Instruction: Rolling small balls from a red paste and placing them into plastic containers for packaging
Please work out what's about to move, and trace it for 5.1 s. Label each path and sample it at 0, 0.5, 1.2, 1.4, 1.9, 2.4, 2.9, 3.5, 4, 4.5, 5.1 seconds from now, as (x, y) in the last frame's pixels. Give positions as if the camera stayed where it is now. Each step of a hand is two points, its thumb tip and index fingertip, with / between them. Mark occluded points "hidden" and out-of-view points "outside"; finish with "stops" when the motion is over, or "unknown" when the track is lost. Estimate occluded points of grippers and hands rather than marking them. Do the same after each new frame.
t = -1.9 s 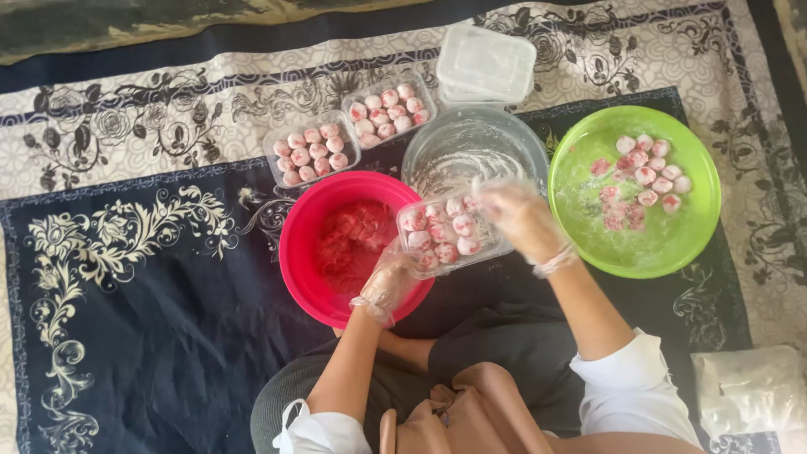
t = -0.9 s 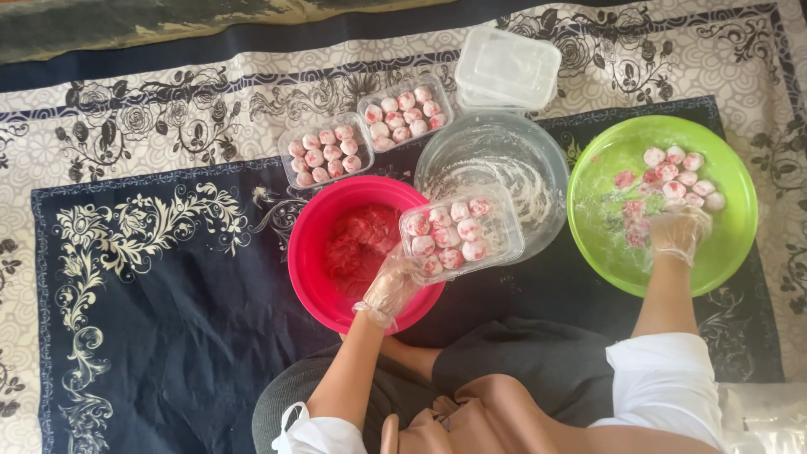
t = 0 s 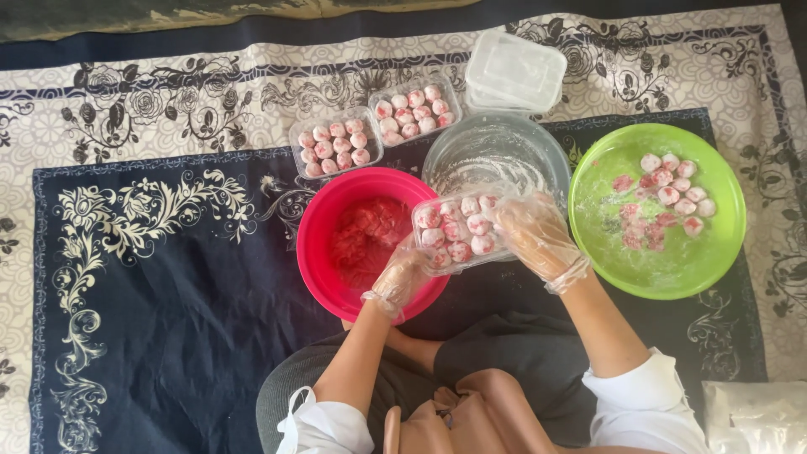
clear plastic container of balls: (469, 230) (476, 222) (475, 214) (473, 216) (464, 223) (466, 215) (467, 228) (459, 229) (404, 174) (348, 62) (342, 70)
flour-coated red ball: (488, 202) (497, 195) (492, 190) (492, 192) (482, 197) (484, 192) (487, 203) (476, 202) (417, 146) (366, 45) (357, 54)
flour-coated red ball: (499, 218) (499, 217) (505, 207) (502, 210) (494, 214) (497, 208) (496, 221) (489, 220) (436, 162) (376, 58) (368, 66)
flour-coated red ball: (692, 226) (692, 226) (692, 226) (693, 217) (638, 224) (574, 231) (501, 240) (493, 241) (443, 180) (378, 74) (371, 78)
left hand: (438, 264)/(445, 217) (436, 262)/(444, 216) (436, 252)/(442, 212) (435, 249)/(439, 212) (432, 249)/(436, 212) (435, 250)/(436, 210) (434, 262)/(442, 216) (434, 261)/(441, 213) (390, 221)/(397, 196) (356, 207)/(369, 184) (352, 204)/(368, 183)
right hand: (506, 225)/(506, 220) (506, 228)/(501, 215) (671, 230)/(702, 230) (671, 223)/(685, 224) (668, 220)/(687, 226) (634, 205)/(637, 182) (514, 239)/(511, 235) (518, 216)/(522, 197) (473, 176)/(461, 166) (396, 79)/(400, 79) (389, 82)/(406, 83)

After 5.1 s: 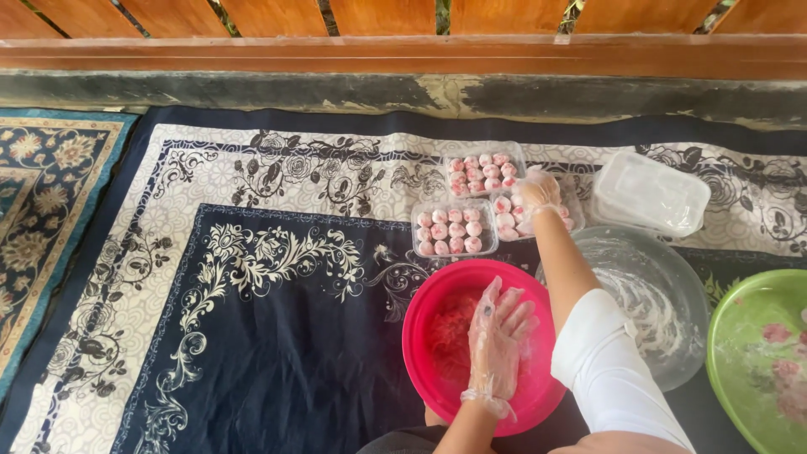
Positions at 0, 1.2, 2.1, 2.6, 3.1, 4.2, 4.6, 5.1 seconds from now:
clear plastic lid: (652, 193) (652, 193) (631, 178) (643, 186) (554, 301) (539, 353) (549, 357) (559, 358)
clear plastic lid: hidden hidden hidden (646, 190) (556, 307) (537, 367) (547, 371) (548, 372)
clear plastic lid: hidden hidden hidden (646, 192) (553, 308) (534, 368) (544, 370) (543, 373)
left hand: (486, 302)/(495, 280) (511, 310)/(516, 289) (516, 312)/(518, 288) (515, 313)/(517, 291) (544, 343)/(502, 285) (562, 381)/(516, 299) (558, 389)/(512, 291) (558, 379)/(517, 289)
right hand: (512, 181)/(527, 184) (637, 233)/(681, 162) (573, 186)/(630, 150) (617, 188)/(614, 193) (559, 329)/(564, 325) (549, 404)/(566, 318) (529, 435)/(559, 313) (548, 421)/(559, 321)

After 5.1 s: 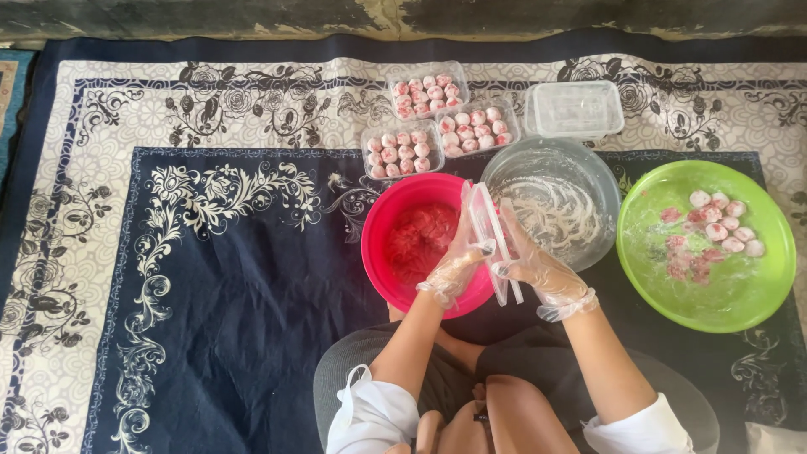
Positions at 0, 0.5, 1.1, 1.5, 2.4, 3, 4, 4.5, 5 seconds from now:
clear plastic lid: (502, 242) (498, 244) (498, 245) (514, 241) (410, 131) (399, 147) (363, 142) stops
clear plastic lid: (490, 245) (489, 247) (489, 248) (488, 244) (356, 210) (360, 206) (404, 201) (422, 204) (482, 143)
clear plastic lid: (487, 246) (486, 248) (486, 249) (485, 246) (355, 212) (359, 208) (401, 203) (415, 208) (391, 209)
left hand: (497, 246)/(463, 183) (492, 248)/(463, 186) (493, 250)/(470, 185) (475, 234)/(478, 199) (338, 229)/(350, 180) (324, 227)/(332, 171) (426, 214)/(383, 178) (418, 200)/(385, 160) (361, 207)/(372, 181)
right hand: (490, 278)/(499, 204) (479, 288)/(483, 211) (485, 276)/(492, 210) (501, 251)/(494, 192) (420, 165)/(411, 107) (405, 176)/(378, 123) (423, 265)/(412, 165) (422, 236)/(435, 153) (498, 155)/(503, 148)

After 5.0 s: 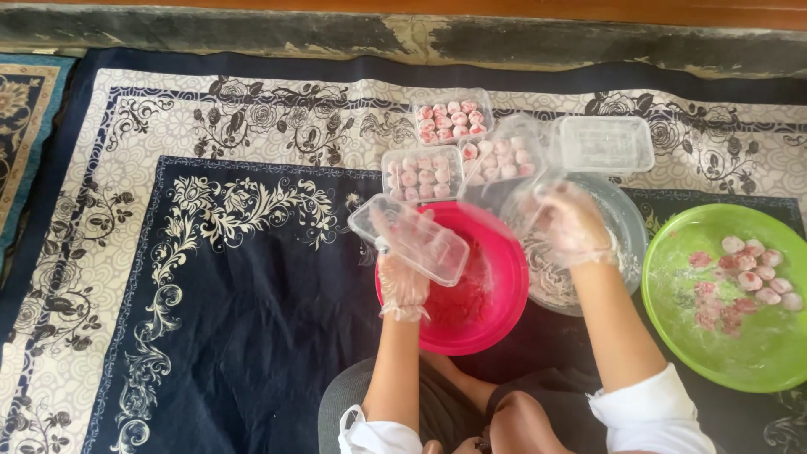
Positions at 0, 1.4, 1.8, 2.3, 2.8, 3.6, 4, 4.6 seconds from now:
clear plastic lid: (422, 174) (422, 174) (422, 174) (422, 174) (422, 174) (422, 174) (422, 174) (381, 175)
clear plastic lid: (507, 179) (507, 155) (502, 159) stops
right hand: (523, 193)/(528, 186) (506, 173)/(506, 167) (510, 177)/(508, 185) (505, 172)/(513, 182) (521, 177)/(528, 191) (461, 164)/(465, 166) (451, 182)/(458, 183) (430, 174)/(431, 169)

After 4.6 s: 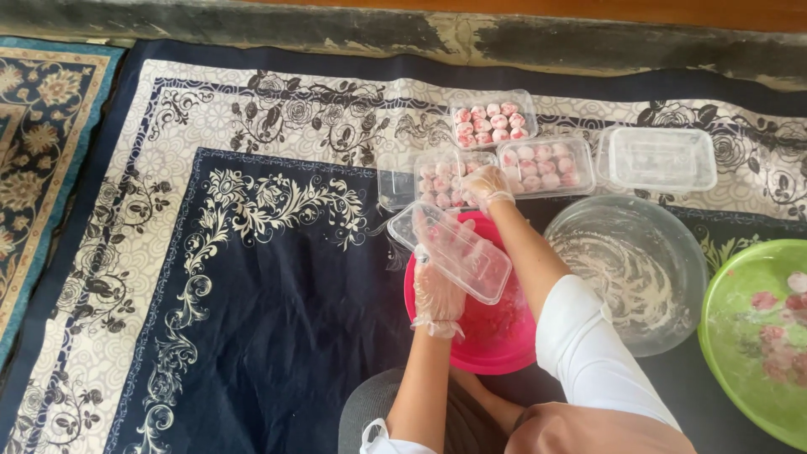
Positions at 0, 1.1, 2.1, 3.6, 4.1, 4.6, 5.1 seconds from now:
clear plastic lid: (421, 179) (459, 180) stops
clear plastic lid: (449, 251) (450, 252) (505, 109) (494, 116) (501, 120) stops
red paste: (490, 311) (490, 311) (490, 311) (490, 311) (490, 311) (517, 334) (507, 312)
left hand: (419, 242)/(429, 213) (409, 248)/(425, 214) (427, 233)/(430, 215) (432, 231)/(442, 216) (433, 237)/(429, 223) (510, 291)/(487, 243) (503, 289)/(488, 243)
right hand: (468, 179)/(469, 174) (503, 191)/(513, 202) (501, 129)/(495, 134) (510, 160)/(505, 144) (517, 233)/(503, 223) (500, 257)/(493, 249) (495, 261)/(498, 256)

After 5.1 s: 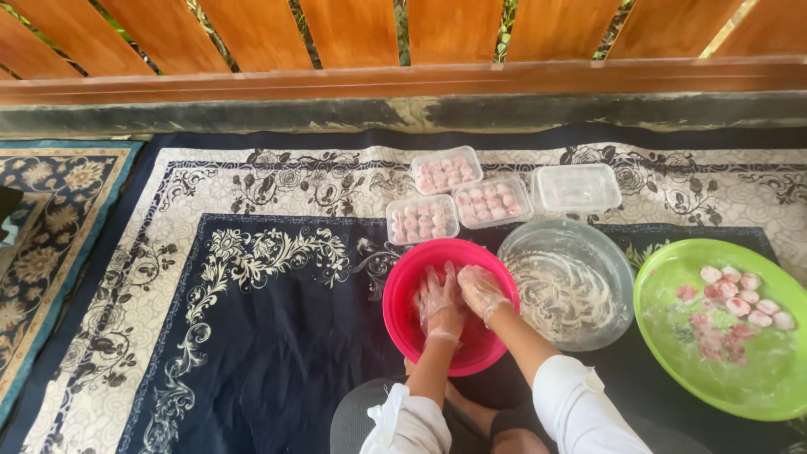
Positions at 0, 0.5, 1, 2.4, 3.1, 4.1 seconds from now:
red paste: (462, 309) (449, 307) (447, 312) (440, 301) stops
left hand: (467, 304)/(450, 266) (431, 302)/(431, 271) (426, 299)/(430, 272) (422, 285)/(420, 287) (425, 285)/(424, 286) (429, 281)/(431, 287)
right hand: (460, 285)/(463, 281) (458, 287)/(458, 299) (455, 291)/(454, 293) (430, 284)/(431, 293) (433, 275)/(436, 288) (430, 285)/(430, 288)

